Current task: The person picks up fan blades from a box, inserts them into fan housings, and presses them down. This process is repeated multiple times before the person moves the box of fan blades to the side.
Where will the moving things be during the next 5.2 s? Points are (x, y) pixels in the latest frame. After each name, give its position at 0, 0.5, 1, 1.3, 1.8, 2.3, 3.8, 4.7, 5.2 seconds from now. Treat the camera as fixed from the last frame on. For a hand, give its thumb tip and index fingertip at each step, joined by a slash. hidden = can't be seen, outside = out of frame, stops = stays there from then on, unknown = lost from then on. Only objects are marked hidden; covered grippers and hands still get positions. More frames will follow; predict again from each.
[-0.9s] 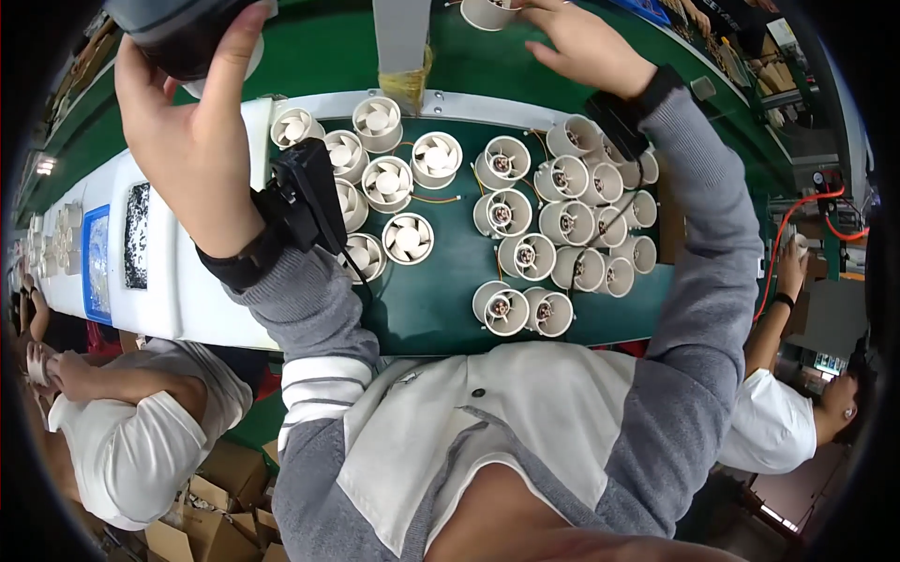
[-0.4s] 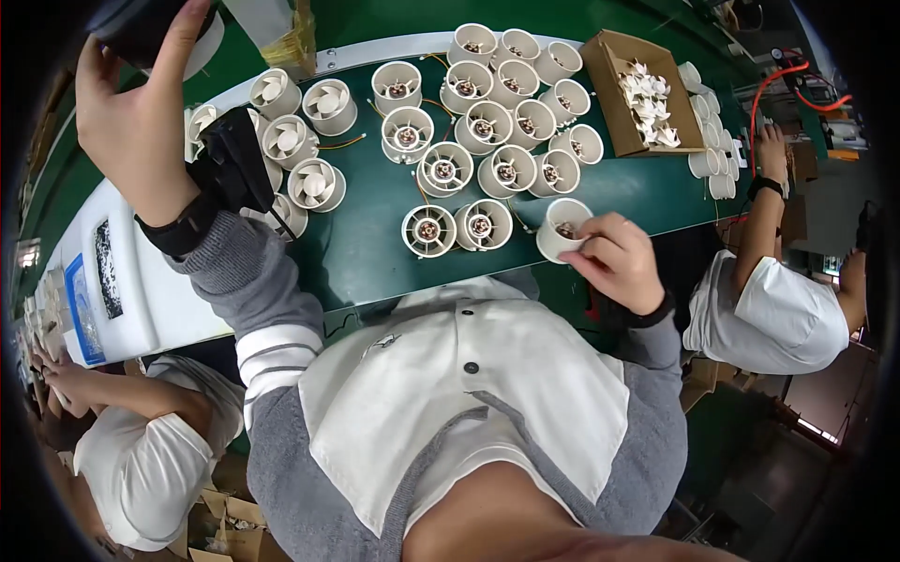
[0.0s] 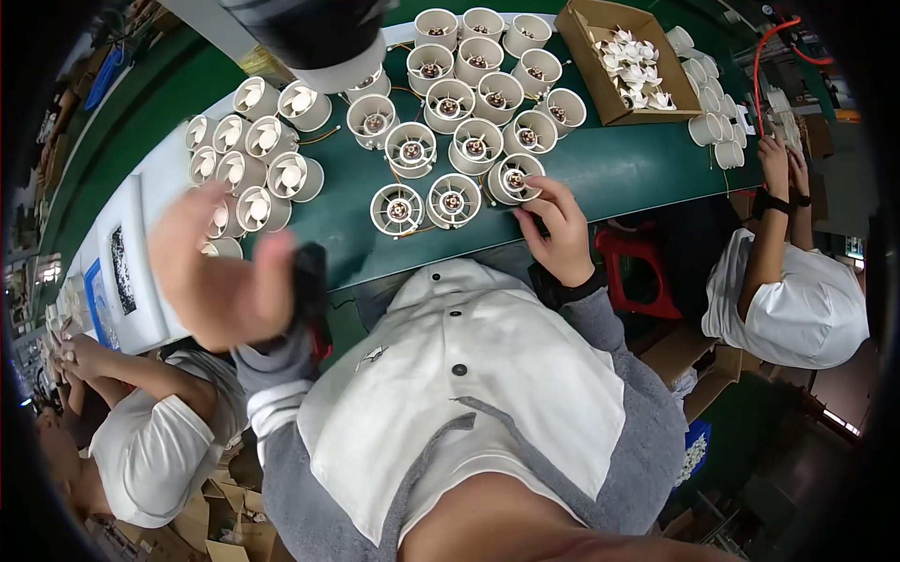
bunch of three white fan housings: (717, 138) (717, 138) (716, 122) (708, 129) (615, 168) (563, 142) (543, 145) (543, 145) hidden
hanging gray tube with black tape and white end: (321, 35) (321, 35) (321, 35) (321, 35) (321, 35) (321, 35) (321, 35) (321, 63) (373, 205)
left hand: (295, 220)/(203, 190) (486, 212)/(467, 151) (500, 198)/(485, 152) (503, 198)/(489, 149) (507, 210)/(497, 161) (493, 229)/(494, 176) (473, 223)/(427, 162) outside (294, 244)/(298, 123)
right hand: (518, 215)/(526, 205) (565, 203)/(574, 176) (699, 118)/(721, 108) (693, 137)/(715, 121) (605, 218)/(619, 168) (529, 199)/(548, 137) (564, 157)/(575, 87) (536, 227)/(577, 127) (379, 264)/(366, 106)

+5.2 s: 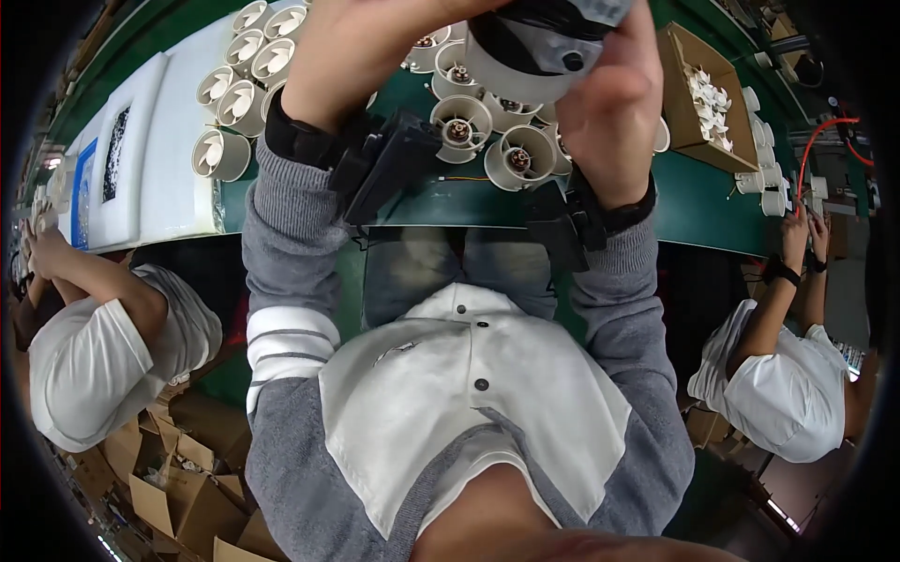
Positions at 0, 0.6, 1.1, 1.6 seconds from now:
hanging gray tube with black tape and white end: (541, 42) (538, 71) (518, 87) (516, 88)
right hand: (622, 48)/outside (576, 90)/(562, 68) (596, 98)/(558, 100) (563, 103)/(555, 95)

